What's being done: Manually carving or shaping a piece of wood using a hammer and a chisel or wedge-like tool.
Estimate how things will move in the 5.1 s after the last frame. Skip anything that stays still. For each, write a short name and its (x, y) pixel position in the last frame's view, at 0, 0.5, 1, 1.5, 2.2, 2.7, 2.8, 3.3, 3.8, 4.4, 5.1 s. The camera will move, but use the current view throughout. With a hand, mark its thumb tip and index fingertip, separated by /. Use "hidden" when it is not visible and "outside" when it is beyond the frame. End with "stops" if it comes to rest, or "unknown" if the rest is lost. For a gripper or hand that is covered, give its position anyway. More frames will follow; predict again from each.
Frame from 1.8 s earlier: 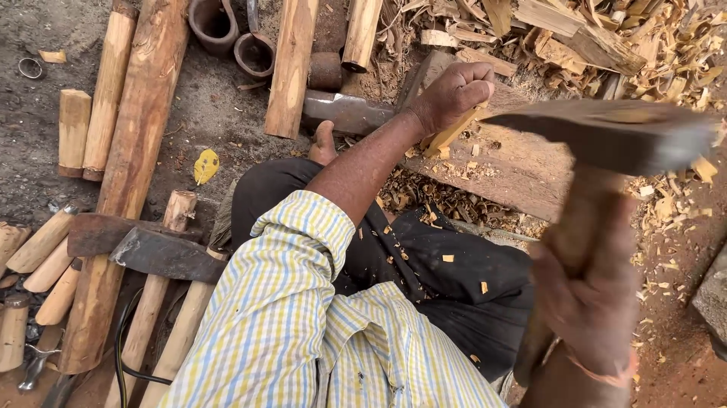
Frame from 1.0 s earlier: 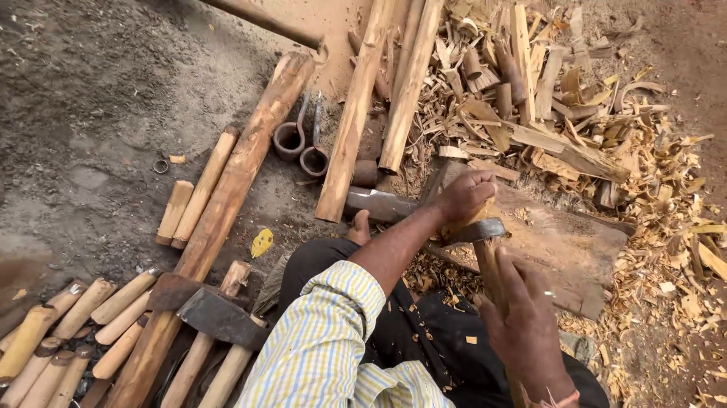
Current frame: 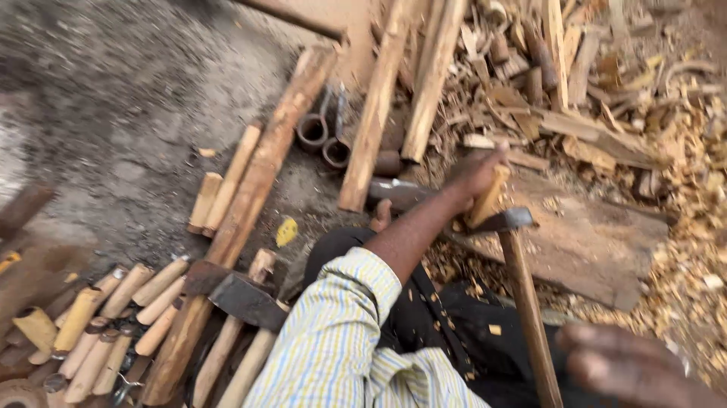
steel-headed adze with wooden handle: (524, 289) (521, 277) (561, 261) (551, 263) (690, 291) (682, 281) (662, 276) (627, 278) (589, 278) (646, 265) (539, 264)
short hewn piece of pale wood: (487, 197) (482, 197) (482, 213) (475, 213) (484, 214) (486, 215) (485, 210) (480, 208) stops
left hand: (502, 149)/(507, 164) (495, 150)/(500, 171) (505, 184)/(497, 189) (505, 186)/(495, 191) (509, 184)/(500, 190) (506, 184)/(498, 189) (508, 183)/(497, 187) (500, 174)/(494, 182) (497, 171)/(490, 179) (499, 174)/(497, 186) (503, 178)/(498, 188)

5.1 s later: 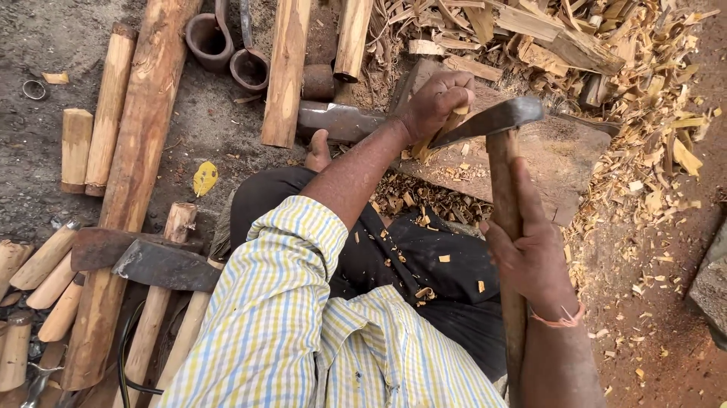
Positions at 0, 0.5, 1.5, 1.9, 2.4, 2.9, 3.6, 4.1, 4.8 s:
steel-headed adze with wooden handle: (507, 198) (489, 209) (479, 220) (497, 221) (510, 204) (512, 199) (615, 216) (688, 234) (484, 206)
left hand: (470, 97)/(463, 109) (474, 93)/(467, 105) (471, 78)/(461, 97) (466, 89)/(467, 102) (471, 100)/(462, 107) (466, 98)/(458, 103) stops
right hand: (492, 228)/(529, 158) (480, 234)/(505, 174) (463, 241)/(484, 186) (481, 242)/(511, 181) (492, 225)/(529, 159) (500, 224)/(538, 158) (559, 244)/(651, 184) (560, 229)/(635, 162) (479, 225)/(503, 161)

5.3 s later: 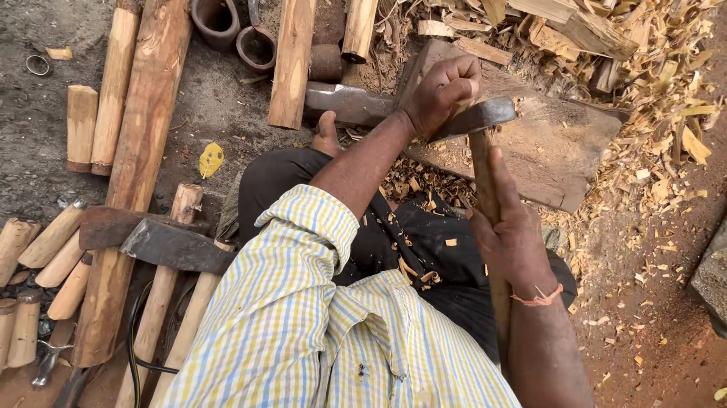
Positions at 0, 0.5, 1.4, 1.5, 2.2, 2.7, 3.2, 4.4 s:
steel-headed adze with wooden handle: (488, 195) (480, 200) (519, 227) (517, 232) (540, 206) (511, 211) (538, 208) (628, 236)
short hewn piece of pale wood: (450, 116) (451, 118) (448, 81) (458, 112) (461, 129) stops
left hand: (464, 78)/(461, 85) (462, 76)/(460, 83) (471, 28)/(470, 53) (485, 39)/(483, 71) (486, 92)/(481, 106) (483, 83)/(483, 101) stops
right hand: (481, 217)/(506, 151) (472, 217)/(500, 154) (496, 246)/(537, 196) (495, 247)/(537, 198) (520, 226)/(584, 158) (499, 230)/(542, 165) (509, 231)/(558, 165) (560, 247)/(656, 198)

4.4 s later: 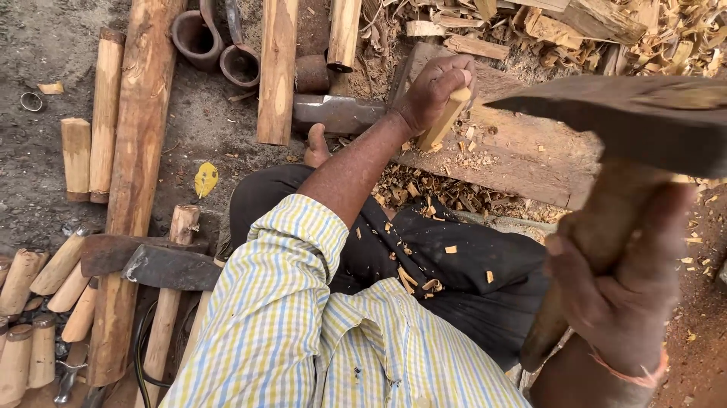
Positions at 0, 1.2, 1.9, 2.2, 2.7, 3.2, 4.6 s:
steel-headed adze with wooden handle: (611, 221) (542, 194) (518, 193) (691, 217) (687, 216) (674, 219) (487, 213)
short hewn piece of pale wood: (444, 119) (436, 118) (437, 123) (440, 125) (439, 124) (439, 121) (432, 109)
left hand: (464, 73)/(463, 90) (457, 76)/(457, 91) (456, 75)/(456, 90) (459, 78)/(457, 93) (458, 76)/(457, 92) (457, 72)/(457, 90) (449, 48)/(453, 73)
right hand: (547, 236)/(634, 181) (510, 226)/(561, 159) (514, 218)/(575, 153) (590, 235)/(719, 170) (567, 232)/(694, 163) (584, 236)/outside (470, 228)/(496, 171)

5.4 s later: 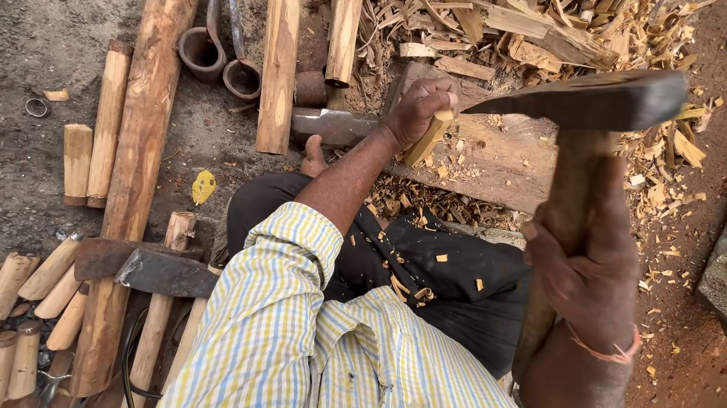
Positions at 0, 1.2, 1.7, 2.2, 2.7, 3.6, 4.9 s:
steel-headed adze with wooden handle: (571, 198) (494, 200) (501, 203) (507, 201) (512, 199) (487, 203) (476, 216)
left hand: (451, 100)/(447, 111) (455, 99)/(450, 114) (454, 96)/(449, 111) (453, 96)/(451, 113) (457, 98)/(450, 115) (457, 93)/(453, 109) (461, 79)/(455, 101)
right hand: (528, 229)/(599, 157) (480, 224)/(511, 159) (490, 227)/(526, 162) (489, 230)/(530, 165) (494, 226)/(537, 161) (470, 227)/(500, 161) (459, 231)/(481, 175)

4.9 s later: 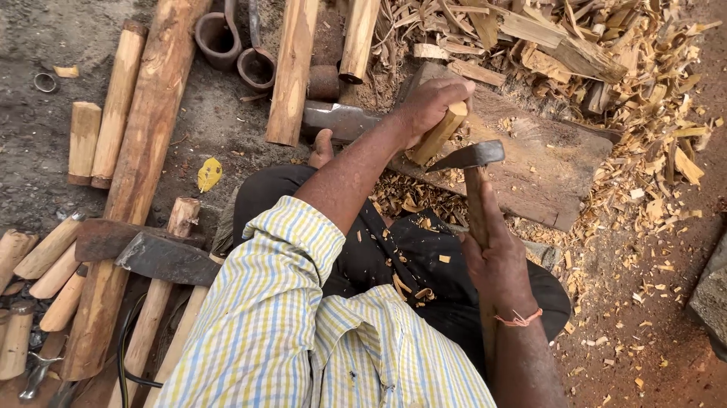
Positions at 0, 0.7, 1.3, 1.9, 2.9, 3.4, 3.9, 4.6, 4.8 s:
steel-headed adze with wooden handle: (479, 221) (522, 212) (574, 212) (489, 209) (514, 201) (509, 201) (510, 208) (471, 214) (475, 216)
left hand: (469, 86)/(461, 107) (463, 102)/(460, 118) (456, 110)/(451, 118) (459, 108)/(452, 115) (462, 108)/(453, 116) (463, 104)/(452, 113) (463, 100)/(455, 109) stops
right hand: (461, 235)/(486, 181) (505, 234)/(559, 172) (532, 233)/(601, 169) (476, 226)/(505, 162) (495, 226)/(536, 160) (494, 226)/(531, 162) (488, 230)/(531, 167) (466, 229)/(492, 175) (460, 232)/(486, 171)

